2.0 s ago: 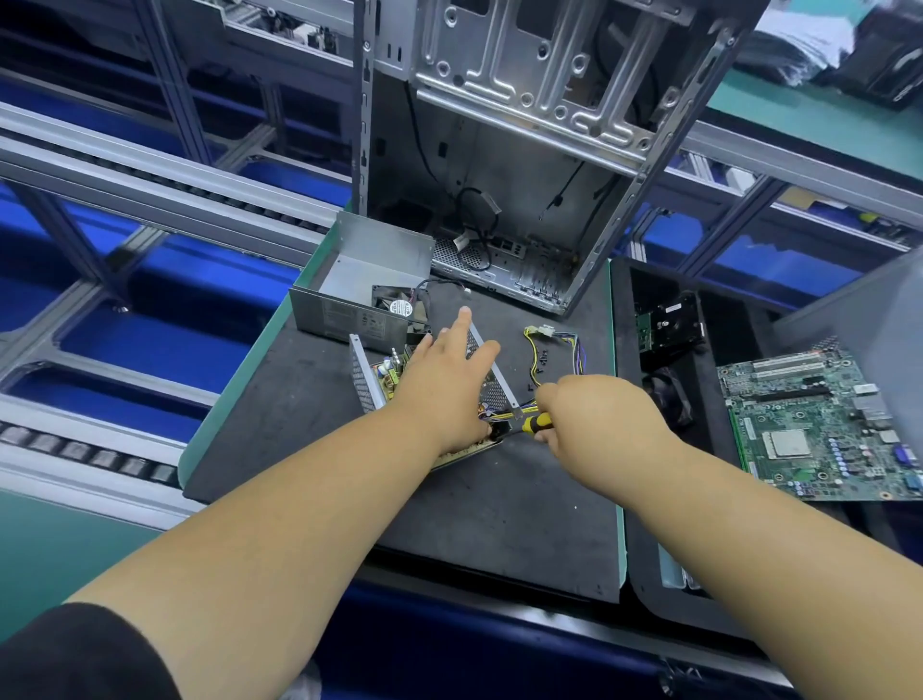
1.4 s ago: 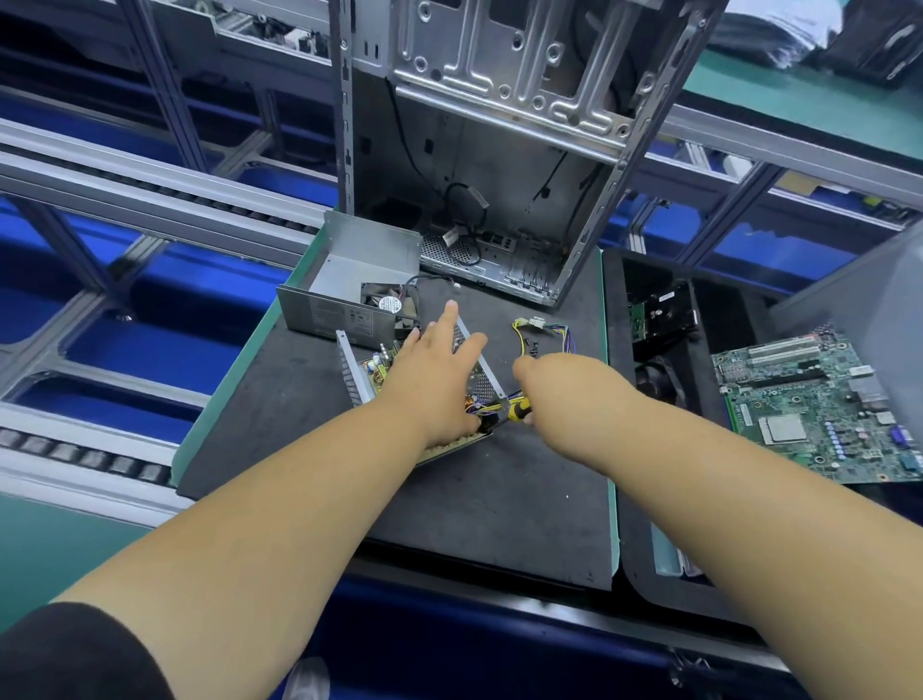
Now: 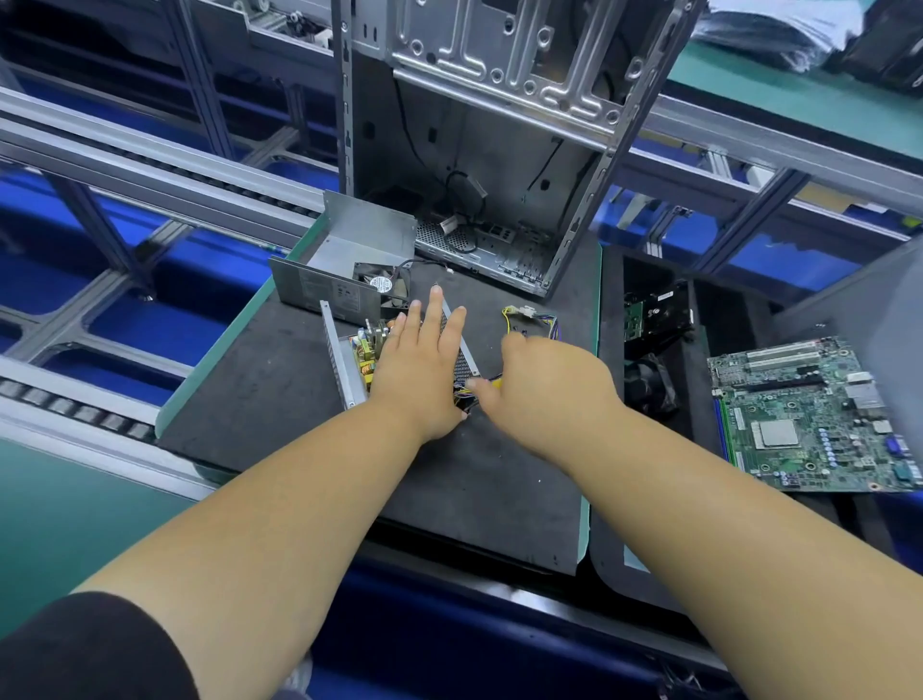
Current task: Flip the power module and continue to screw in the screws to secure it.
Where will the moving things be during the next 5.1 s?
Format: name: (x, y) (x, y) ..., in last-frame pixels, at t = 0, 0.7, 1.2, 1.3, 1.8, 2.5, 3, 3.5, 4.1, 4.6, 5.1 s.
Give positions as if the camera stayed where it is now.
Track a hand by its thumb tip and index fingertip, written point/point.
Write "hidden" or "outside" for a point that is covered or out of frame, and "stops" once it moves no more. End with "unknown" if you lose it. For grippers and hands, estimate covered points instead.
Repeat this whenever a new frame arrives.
power supply module: (399, 368) (397, 366) (398, 367) (396, 367) (398, 366) (410, 351) (410, 351) (410, 351) (410, 351) (406, 371) (402, 370)
yellow and black screwdriver: (493, 384) (505, 385) (498, 390) (502, 389) (520, 408) (605, 371) (633, 376) (632, 377) (590, 390) (552, 415) (506, 398)
small screw: hidden hidden hidden hidden hidden (481, 356) (499, 355) (502, 362) (477, 382) (485, 426) hidden
left hand: (470, 400)/(455, 300) (462, 399)/(457, 302) (463, 407)/(455, 302) (464, 408)/(454, 302) (463, 424)/(457, 304) (475, 348)/(487, 361) (493, 349)/(505, 366) (499, 354)/(507, 369) (461, 369)/(487, 388) (453, 436)/(426, 368) (458, 418)/(433, 349)
right hand: (477, 370)/(512, 365) (496, 385)/(498, 375) (487, 393)/(489, 374) (495, 387)/(497, 380) (514, 404)/(517, 403) (632, 366)/(621, 369) (657, 367)/(653, 370) (649, 374)/(649, 370) (609, 387)/(610, 389) (559, 410)/(566, 407) (498, 399)/(513, 392)

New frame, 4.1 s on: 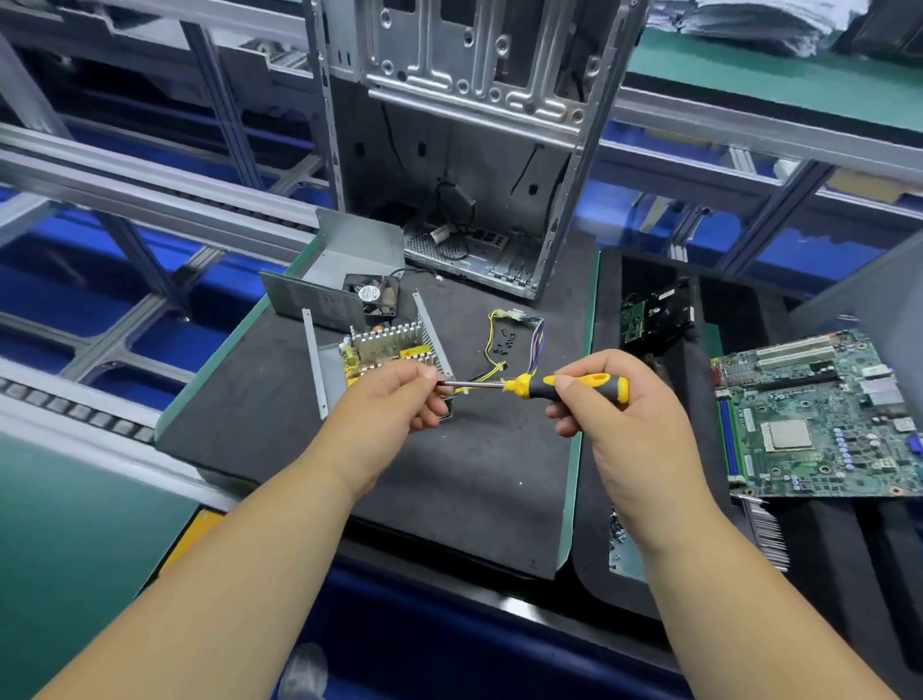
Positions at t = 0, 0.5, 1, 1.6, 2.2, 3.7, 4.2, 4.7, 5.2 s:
yellow and black screwdriver: (539, 385) (512, 412) (468, 397) (458, 392) (456, 389) (453, 382) (443, 375) (450, 378) (434, 384)
small screw: (440, 382) (446, 425) hidden hidden hidden hidden hidden hidden hidden
left hand: (425, 370)/(449, 388) (431, 439)/(402, 372) (437, 421)/(411, 354) stops
right hand: (559, 381)/(558, 383) (520, 408)/(525, 405) (462, 399)/(474, 391) (454, 396)/(463, 386) (448, 392)/(459, 381) (447, 373)/(459, 362) (429, 367)/(451, 359) (448, 377)/(457, 357) (431, 367)/(456, 351)

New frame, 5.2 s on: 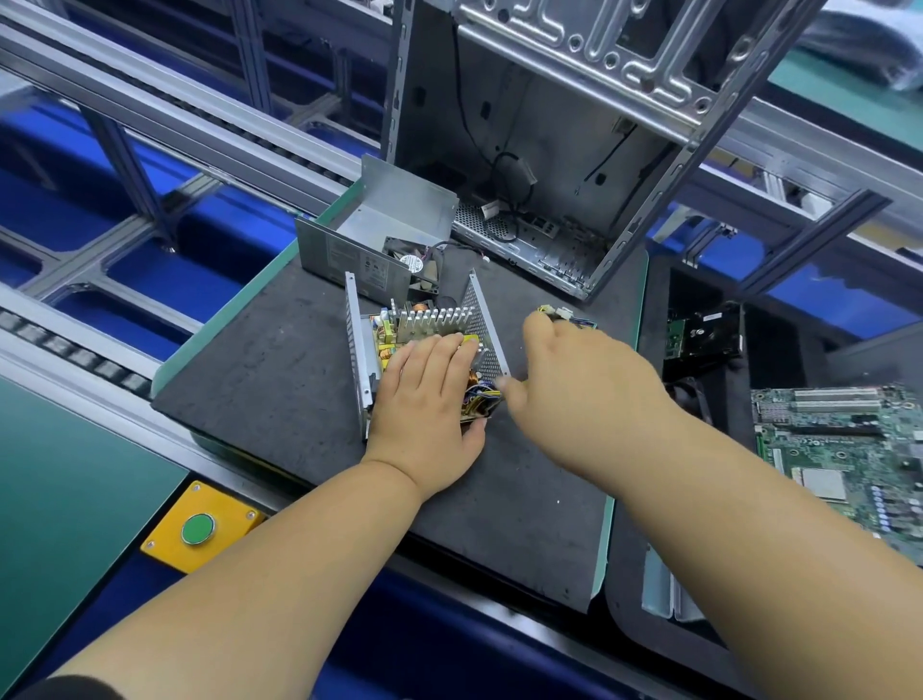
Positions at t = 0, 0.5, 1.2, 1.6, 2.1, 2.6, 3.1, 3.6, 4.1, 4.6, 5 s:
yellow and black screwdriver: (503, 387) (511, 387) (523, 385) (516, 398) (522, 389) (522, 390) (522, 392) (527, 395) (526, 392) (526, 396) (510, 412)
right hand: (501, 367)/(536, 354) (507, 352)/(550, 364) (531, 384)/(538, 365) (520, 368)/(564, 391) (532, 384)/(542, 367) (517, 386)/(536, 366) (508, 391)/(539, 365) (525, 398)/(547, 378) (530, 393)/(543, 376) (518, 403)/(541, 374) (508, 401)/(536, 404)

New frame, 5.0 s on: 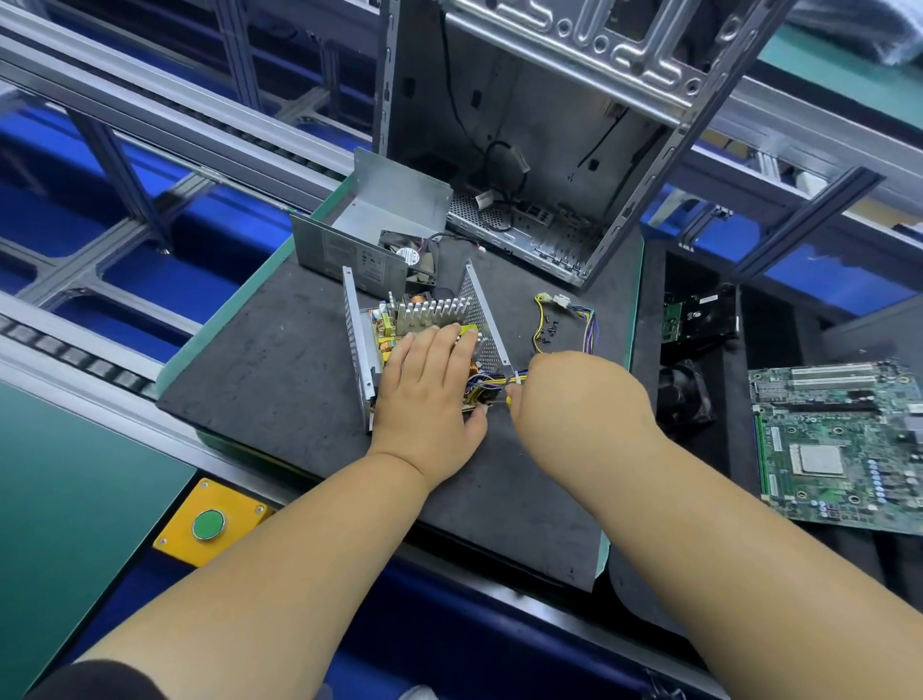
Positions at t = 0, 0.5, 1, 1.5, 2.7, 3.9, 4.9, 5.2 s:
power supply module: (421, 352) (421, 352) (415, 348) (416, 345) (424, 372) stops
yellow and black screwdriver: (511, 398) (520, 391) (558, 408) (669, 400) (624, 304) (784, 249) (794, 335) (699, 335)
small screw: hidden hidden hidden hidden hidden (624, 216) (618, 270) (567, 254)
left hand: (475, 403)/(459, 332) (473, 405)/(459, 331) (476, 404)/(462, 336) (492, 399)/(470, 323) (485, 230)/(499, 213) (605, 221)/(622, 210) (606, 270)/(629, 268) (554, 253)/(582, 252)
right hand: (508, 388)/(536, 390) (513, 390)/(538, 378) (553, 399)/(594, 406) (683, 395)/(680, 415) (630, 292)/(637, 311) (816, 242)/(811, 262) (805, 336)/(804, 345) (709, 349)/(705, 357)

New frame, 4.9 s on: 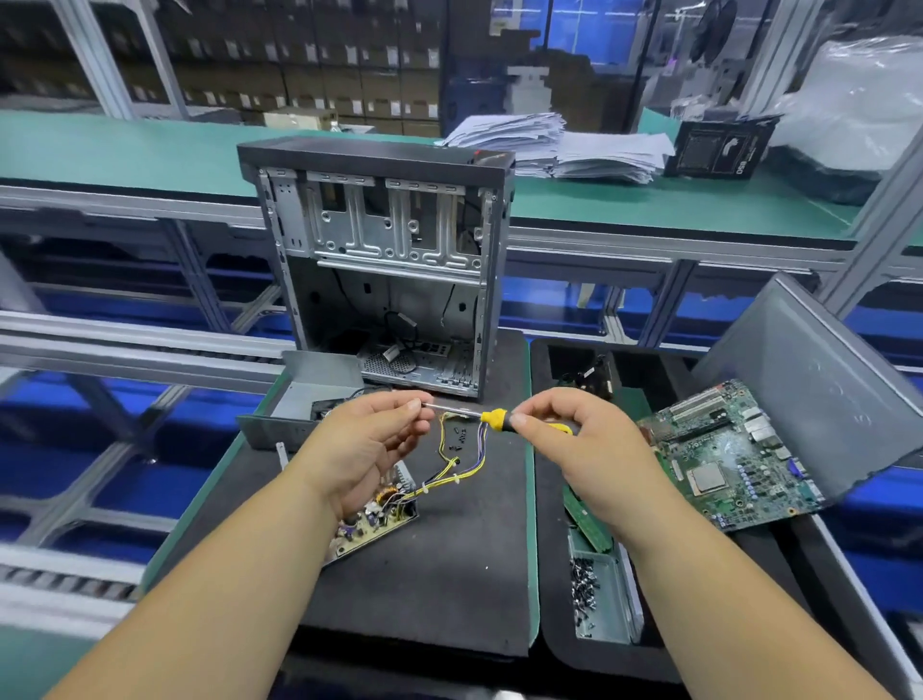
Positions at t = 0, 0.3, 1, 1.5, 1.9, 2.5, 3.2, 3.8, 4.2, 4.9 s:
power supply module: (358, 512) (358, 512) (359, 496) (367, 492) (374, 500) (399, 486) (403, 492) (404, 490) (405, 492) (410, 494)
yellow and black screwdriver: (506, 420) (459, 436) (436, 439) (460, 430) (499, 434) (477, 456) (474, 445) (473, 441) (477, 431) (467, 432)
small screw: (425, 404) (383, 407) (375, 390) (407, 377) (451, 377) (469, 379) (471, 369) (470, 366) (443, 380) (412, 448)
left hand: (418, 406)/(432, 401) (375, 410)/(392, 404) (279, 516)/(301, 496) (329, 487)/(327, 482) (391, 460)/(384, 463) (420, 458)/(408, 442) (417, 459)/(427, 462) (430, 455)/(431, 457) (431, 451)/(427, 458) (429, 456)/(418, 458)
right hand: (512, 419)/(513, 424) (469, 442)/(467, 447) (448, 436)/(437, 450) (472, 430)/(460, 446) (513, 436)/(498, 453) (481, 456)/(462, 462) (476, 445)/(458, 450) (475, 441)/(457, 446) (481, 437)/(478, 441) (460, 433)/(479, 425)

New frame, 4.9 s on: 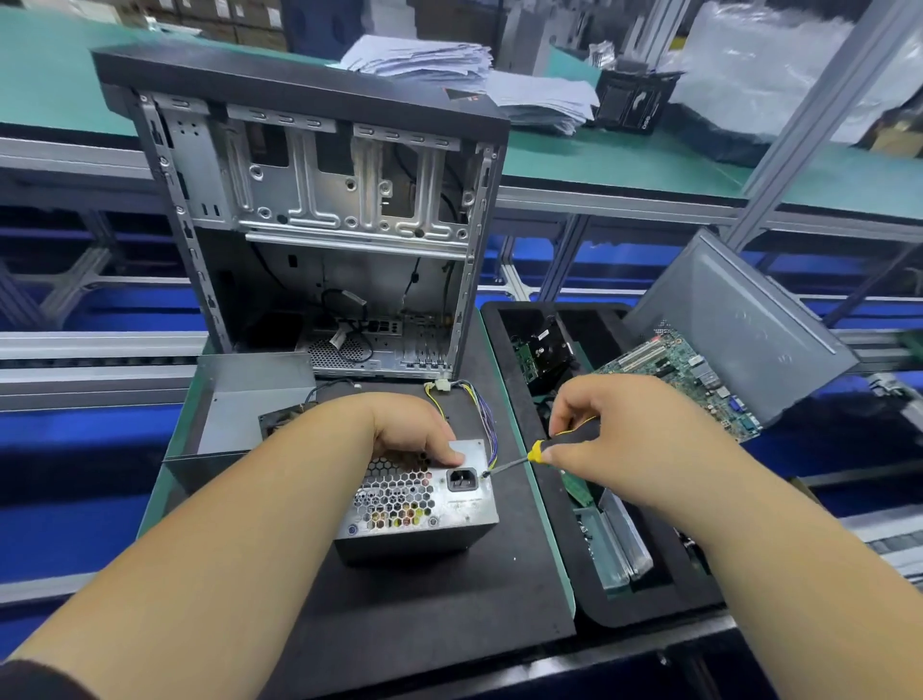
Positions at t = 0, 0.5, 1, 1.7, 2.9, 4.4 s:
yellow and black screwdriver: (549, 447) (540, 451) (511, 426) (511, 439) (513, 444) (507, 446)
right hand: (541, 449)/(563, 438) (532, 450)/(551, 441) (477, 416)/(517, 396) (482, 385)/(507, 364) (486, 392)/(510, 369) (487, 415)/(491, 386)

